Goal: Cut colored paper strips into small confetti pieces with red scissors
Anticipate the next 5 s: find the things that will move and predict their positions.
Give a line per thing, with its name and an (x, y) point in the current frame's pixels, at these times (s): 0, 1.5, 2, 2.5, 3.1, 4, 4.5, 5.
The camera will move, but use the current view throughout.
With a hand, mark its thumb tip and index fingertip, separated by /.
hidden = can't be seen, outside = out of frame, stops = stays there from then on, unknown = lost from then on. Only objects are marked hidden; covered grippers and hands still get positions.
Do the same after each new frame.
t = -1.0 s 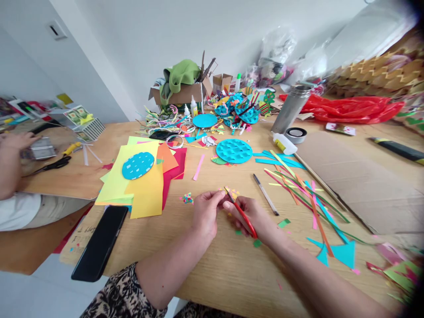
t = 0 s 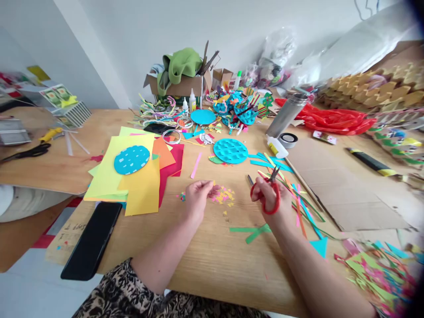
red-handled scissors: (270, 189) (370, 276) (388, 284) (411, 293) (404, 290) hidden hidden (386, 288)
green paper strip: (260, 232) (260, 232) (272, 233) (268, 234) (269, 233) hidden hidden (275, 236)
green paper strip: (245, 230) (249, 230) (269, 234) (259, 232) stops
left hand: (215, 182)/(215, 185) (244, 256)/(258, 242) (275, 270)/(280, 249) (280, 227)/(275, 207) (286, 223)/(284, 215) (287, 223)/(286, 225) (289, 223)/(288, 224) (286, 216)/(284, 213)
right hand: (256, 179)/(257, 192) (352, 257)/(357, 255) unknown

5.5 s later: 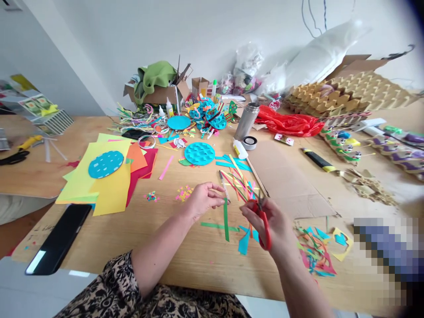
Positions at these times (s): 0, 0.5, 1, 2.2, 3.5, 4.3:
red-handled scissors: (262, 221) (224, 197) (210, 193) (179, 204) (203, 201) (258, 245)
green paper strip: (226, 219) (210, 218) (184, 214) (168, 195) (171, 178) (227, 197)
left hand: (228, 203)/(225, 193) (214, 203)/(211, 189) (199, 198)/(196, 187) (166, 186)/(173, 202) (183, 178)/(186, 179) (246, 208)/(245, 209)
right hand: (241, 210)/(253, 211) (209, 198)/(220, 192) (194, 196)/(204, 192) (175, 202)/(173, 201) (189, 192)/(200, 202) (240, 226)/(248, 240)

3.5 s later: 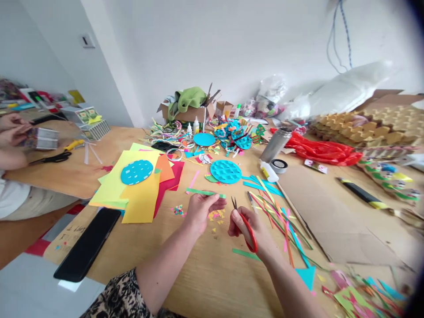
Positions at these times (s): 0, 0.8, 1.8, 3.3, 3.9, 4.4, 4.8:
red-handled scissors: (244, 223) (317, 291) outside (328, 313) (326, 316) (345, 301) (260, 231)
green paper strip: (205, 193) (271, 224) (291, 241) (286, 242) (286, 243) (267, 232) (218, 211)
left hand: (222, 195)/(221, 196) (297, 240)/(293, 241) (323, 265)/(316, 264) (318, 266)/(309, 261) (319, 271)/(307, 265) (296, 250)/(285, 246) (239, 222)/(235, 220)
right hand: (229, 212)/(238, 224) (291, 261)/(300, 282) (307, 288)/(319, 311) (303, 284)/(308, 306) (301, 287)/(310, 311) (318, 267)/(310, 277) (241, 220)/(247, 223)

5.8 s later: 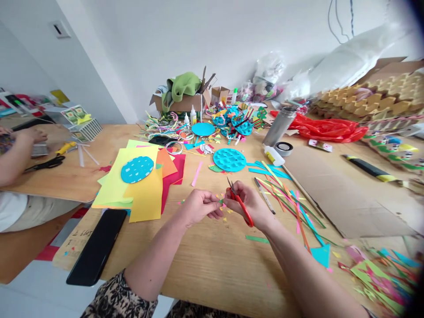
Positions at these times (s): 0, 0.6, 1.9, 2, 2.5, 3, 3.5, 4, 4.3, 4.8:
red-handled scissors: (239, 202) (240, 204) (232, 216) stops
green paper strip: (220, 202) (222, 204) (219, 195) (218, 195) (210, 199) (217, 197) stops
left hand: (229, 204)/(223, 208) (227, 204)/(224, 208) (220, 198)/(221, 200) (221, 198)/(220, 199) (217, 194)/(217, 198) (218, 199)/(219, 204) (218, 200)/(220, 205) (218, 200)/(219, 205) (218, 200)/(220, 205) (220, 199)/(219, 202)
right hand: (223, 203)/(234, 198) (223, 202)/(235, 198) (214, 209)/(228, 215) stops

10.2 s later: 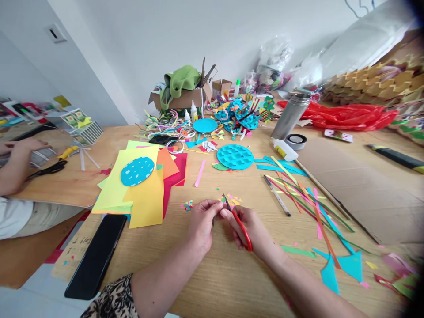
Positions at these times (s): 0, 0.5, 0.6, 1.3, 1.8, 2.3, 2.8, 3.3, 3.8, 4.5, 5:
green paper strip: (220, 201) (219, 201) (219, 201) (219, 205) (218, 205) (219, 205) (215, 211) (216, 213) stops
right hand: (219, 210)/(230, 220) (223, 215)/(236, 228) (223, 217)/(235, 229) (220, 222)/(235, 227) (219, 222)/(235, 227) (218, 220)/(236, 225) (220, 214)/(230, 222) (217, 213)/(231, 222) (217, 214)/(232, 223) (216, 215)/(232, 223) (218, 210)/(230, 220)

